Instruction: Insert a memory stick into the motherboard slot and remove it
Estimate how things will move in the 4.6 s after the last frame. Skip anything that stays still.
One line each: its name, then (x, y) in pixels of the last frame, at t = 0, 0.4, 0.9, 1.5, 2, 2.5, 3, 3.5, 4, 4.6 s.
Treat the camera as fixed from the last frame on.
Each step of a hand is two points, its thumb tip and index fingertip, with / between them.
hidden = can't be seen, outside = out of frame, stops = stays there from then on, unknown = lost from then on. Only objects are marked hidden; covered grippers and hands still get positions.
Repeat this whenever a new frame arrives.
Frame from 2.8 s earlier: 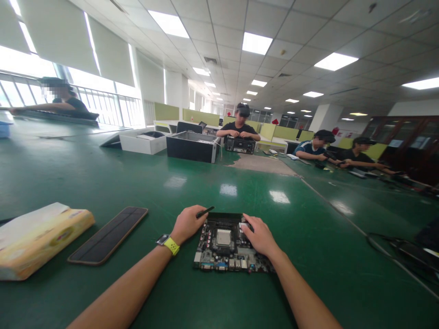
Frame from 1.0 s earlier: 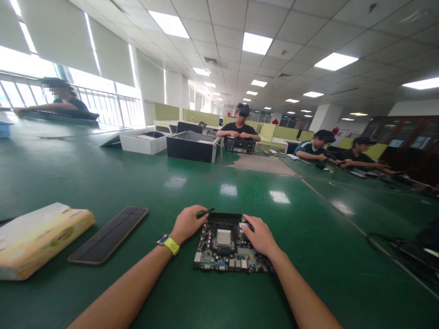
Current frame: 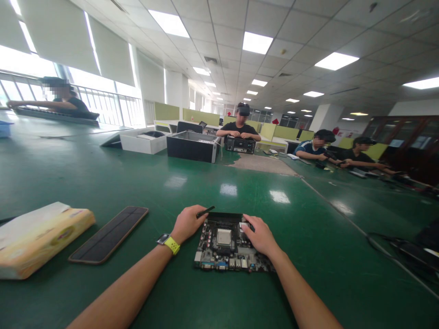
black motherboard: (234, 244) (234, 244) (234, 244) (234, 244) (234, 244) (234, 244) (235, 244) (289, 216) (318, 217) (277, 234)
thin black pen-like tool: (205, 211) (205, 211) (205, 212) (205, 211) (204, 211) (200, 206) (198, 206) (199, 208) (201, 209) (204, 210)
left hand: (207, 214)/(207, 215) (207, 214)/(208, 213) (207, 214)/(208, 213) (207, 214)/(207, 214) (205, 214)/(207, 212) (201, 209)/(203, 207) (200, 208)/(202, 207) (201, 210)/(203, 211) (204, 211)/(205, 212) (208, 212)/(208, 211)
right hand: (244, 225)/(243, 215) (244, 225)/(243, 215) (244, 225)/(243, 215) (244, 225)/(242, 216) (244, 226)/(243, 215) (244, 218)/(241, 213) (193, 260)/(200, 237) (267, 218)/(265, 214) (300, 215)/(296, 212) (245, 241)/(249, 231)

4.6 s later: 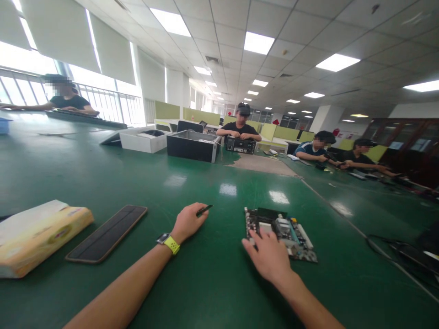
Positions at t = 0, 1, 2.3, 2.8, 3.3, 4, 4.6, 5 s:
black motherboard: (277, 235) (237, 254) stops
green memory stick: (270, 214) (232, 223) (226, 222) stops
left hand: (207, 212)/(208, 211) (212, 219)/(214, 214) (207, 219)/(209, 218) (207, 220)/(207, 221) (208, 219)/(207, 222) (209, 218)/(206, 221) (209, 219)/(210, 220) (210, 219)/(211, 218)
right hand: (245, 241)/(249, 231) (255, 223)/(251, 222) (247, 223)/(242, 220) (249, 221)/(245, 215) (247, 221)/(242, 220) stops

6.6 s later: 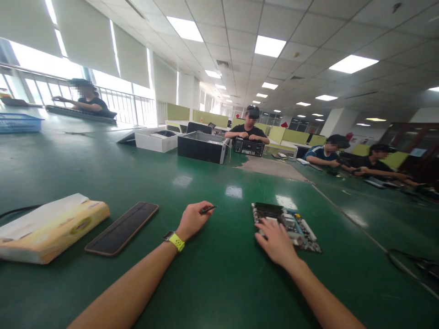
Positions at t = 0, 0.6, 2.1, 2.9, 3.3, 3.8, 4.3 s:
black motherboard: (283, 228) (314, 220) (245, 266) stops
green memory stick: (269, 208) (269, 208) (237, 230) stops
thin black pen-like tool: (207, 209) (209, 211) (213, 221) stops
left hand: (212, 211)/(214, 210) (213, 213)/(215, 213) (220, 225)/(217, 229) (215, 225)/(218, 227) stops
right hand: (260, 237)/(258, 227) (299, 226)/(300, 223) (255, 231)/(251, 233) (256, 233)/(251, 234) (253, 232)/(249, 232) stops

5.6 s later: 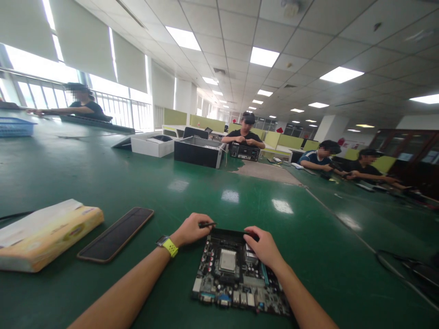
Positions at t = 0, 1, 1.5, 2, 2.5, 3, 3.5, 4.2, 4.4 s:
black motherboard: (239, 270) (276, 237) (308, 221) (233, 269) (229, 270) stops
green memory stick: (228, 234) (261, 216) (261, 216) (261, 216) (224, 230) stops
left hand: (211, 228)/(214, 230) (209, 219)/(210, 221) (211, 222)/(211, 225) (215, 224)/(217, 219) (213, 219)/(212, 223) (205, 225)/(208, 226) stops
right hand: (246, 236)/(244, 233) (252, 243)/(249, 237) (295, 224)/(293, 222) (195, 284)/(202, 253) (239, 239)/(241, 226) (244, 235)/(241, 232) stops

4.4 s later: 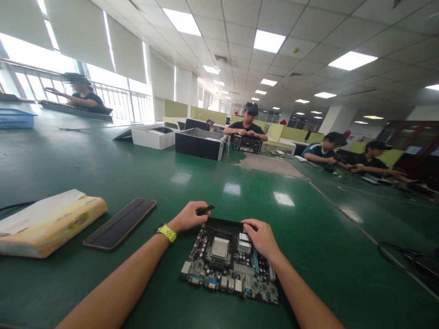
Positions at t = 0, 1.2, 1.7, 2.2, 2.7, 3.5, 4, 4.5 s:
black motherboard: (230, 259) (230, 259) (230, 259) (230, 259) (232, 258) (321, 219) (292, 225) (242, 248)
thin black pen-like tool: (205, 210) (205, 212) (205, 212) (203, 209) (199, 204) (199, 207) (204, 208) (207, 214)
left hand: (207, 216)/(208, 218) (206, 217)/(208, 218) (206, 217)/(207, 218) (209, 212)/(208, 212) (207, 204)/(202, 206) (209, 209)/(204, 209) (212, 211)/(209, 210) (212, 219)/(215, 213)
right hand: (246, 225)/(240, 224) (246, 224)/(240, 224) (246, 224)/(240, 224) (247, 222)/(245, 215) (175, 285)/(184, 266) (301, 217)/(301, 214) (266, 235)/(271, 233) (246, 216)/(245, 216)

